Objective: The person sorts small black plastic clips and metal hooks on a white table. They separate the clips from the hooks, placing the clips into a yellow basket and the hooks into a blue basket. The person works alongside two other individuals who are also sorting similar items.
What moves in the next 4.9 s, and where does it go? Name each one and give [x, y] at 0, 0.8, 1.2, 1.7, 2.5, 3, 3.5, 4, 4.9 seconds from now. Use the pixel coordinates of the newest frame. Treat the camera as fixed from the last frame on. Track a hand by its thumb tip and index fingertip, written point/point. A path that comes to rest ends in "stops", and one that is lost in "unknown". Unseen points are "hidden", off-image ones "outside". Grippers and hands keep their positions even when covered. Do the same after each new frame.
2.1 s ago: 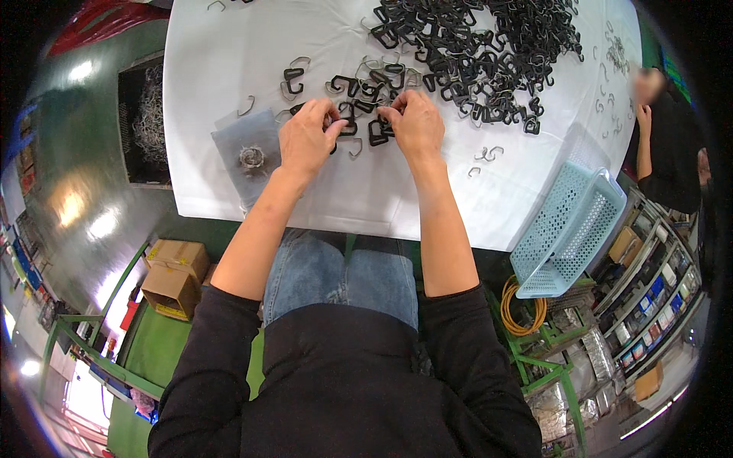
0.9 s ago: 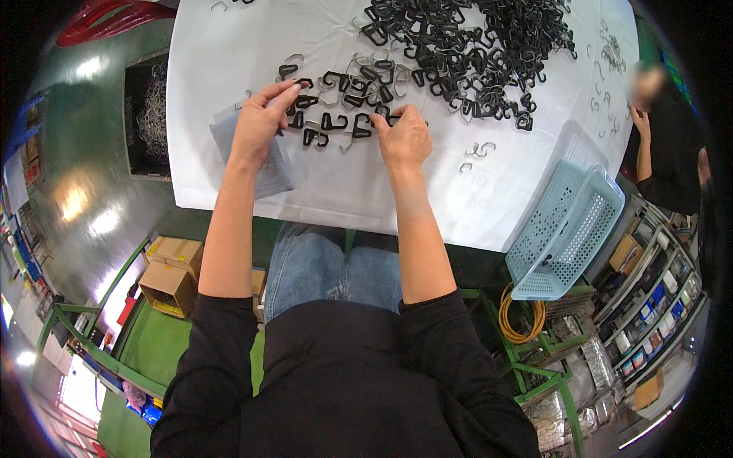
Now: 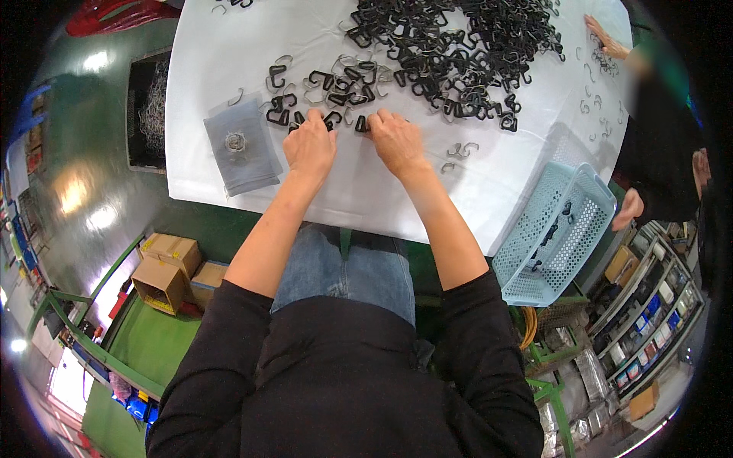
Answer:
handful of black plastic clips: [312, 124] [564, 252] hidden hidden hidden hidden hidden hidden hidden
handful of black plastic clips: [369, 123] [554, 267] hidden hidden hidden hidden hidden hidden hidden
handful of black plastic clips: hidden hidden hidden [295, 72] [258, 99] [239, 106] [226, 120] [233, 118] [256, 129]
handful of black plastic clips: hidden hidden hidden [333, 93] [379, 128] [310, 121] [344, 136] [307, 140] [396, 95]
left hand: [336, 132]/[318, 118] [566, 260]/[566, 244] [393, 118]/[384, 96] [299, 75]/[284, 68] [275, 100]/[271, 93] [257, 110]/[251, 107] [233, 101]/[238, 106] [234, 99]/[248, 97] [266, 119]/[277, 108]
right hand: [371, 131]/[374, 125] [557, 252]/[554, 249] [519, 179]/[536, 165] [336, 93]/[341, 82] [369, 123]/[375, 108] [307, 123]/[314, 111] [332, 125]/[334, 122] [313, 143]/[320, 134] [383, 77]/[393, 80]

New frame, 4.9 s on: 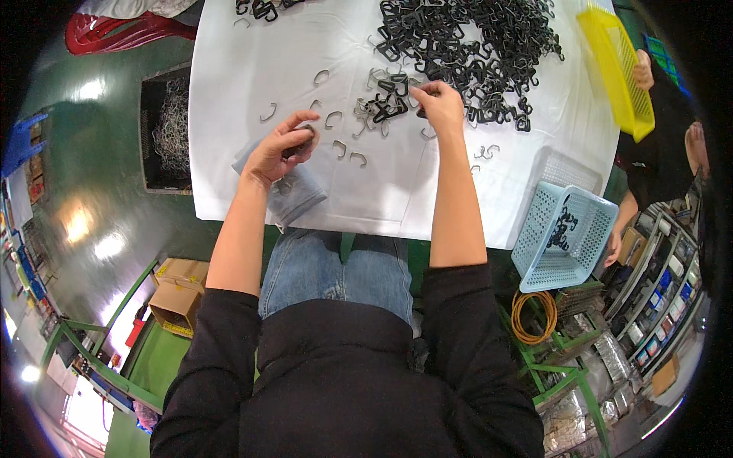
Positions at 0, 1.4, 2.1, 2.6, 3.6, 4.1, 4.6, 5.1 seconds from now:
grey plastic bag with metal ring: [287, 187] [287, 187] [287, 187] [287, 187] [287, 187] [287, 187] [287, 187] [257, 179]
handful of black plastic clips: [298, 142] [345, 142] [370, 147] [365, 164] [549, 214] hidden hidden hidden
handful of black plastic clips: [423, 105] [442, 151] [557, 224] hidden hidden hidden hidden hidden
pair of black plastic clips: hidden [394, 116] [394, 116] [384, 112] [569, 243] hidden hidden hidden
bunch of silver metal hooks: hidden [341, 127] [341, 127] [341, 127] [341, 127] [341, 127] [329, 118] [333, 123]
left hand: [308, 133]/[317, 121] [353, 148]/[338, 135] [374, 123]/[385, 117] [374, 167]/[361, 158] [555, 215]/[545, 208] [487, 164]/[501, 145] [389, 93]/[375, 65] [195, 206]/[181, 197]
right hand: [410, 89]/[418, 91] [429, 141]/[435, 146] [553, 218]/[562, 218] [386, 116]/[384, 100] [562, 233]/[564, 234] [577, 241]/[585, 237] [501, 168]/[501, 159] [272, 205]/[253, 164]

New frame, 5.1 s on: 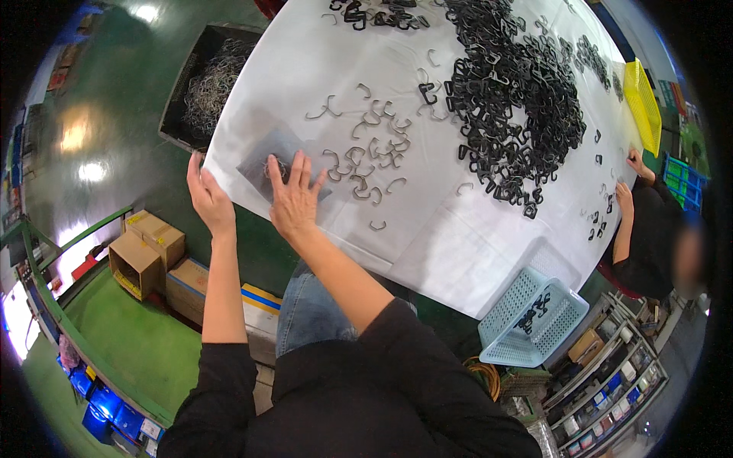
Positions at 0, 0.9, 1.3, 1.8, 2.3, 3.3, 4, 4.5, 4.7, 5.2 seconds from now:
grey plastic bag with metal ring: [278, 171] [497, 270] stops
bunch of silver metal hooks: [369, 149] [356, 119] [316, 135] [308, 127] hidden hidden hidden hidden hidden hidden
black plastic clip: [427, 93] [427, 93] [427, 93] [330, 105] [414, 124] hidden hidden hidden hidden hidden
cluster of black clips and metal hooks: hidden hidden hidden hidden [481, 122] [481, 158] [427, 165] stops
black plastic clip: hidden hidden hidden hidden hidden hidden [406, 85] [385, 80] [377, 85] [356, 98]
handful of black plastic clips: hidden hidden hidden hidden hidden hidden hidden [445, 131] [470, 161] [435, 138]
left hand: [208, 169]/[197, 154] [412, 103]/[420, 80] [374, 200]/[386, 176] [394, 204]/[411, 185] [265, 84]/[265, 63] [460, 128]/[457, 114] [391, 108]/[389, 98] [394, 86]/[397, 75] [392, 94]/[394, 95] [400, 136]/[402, 118]
right hand: [279, 202]/[279, 155] [480, 274]/[512, 270] [411, 155]/[413, 140] [313, 108]/[320, 101] [406, 105]/[411, 101] [507, 169]/[518, 173] [480, 196]/[485, 186] [443, 127]/[453, 125] [474, 143]/[468, 143] [432, 142]/[443, 142]

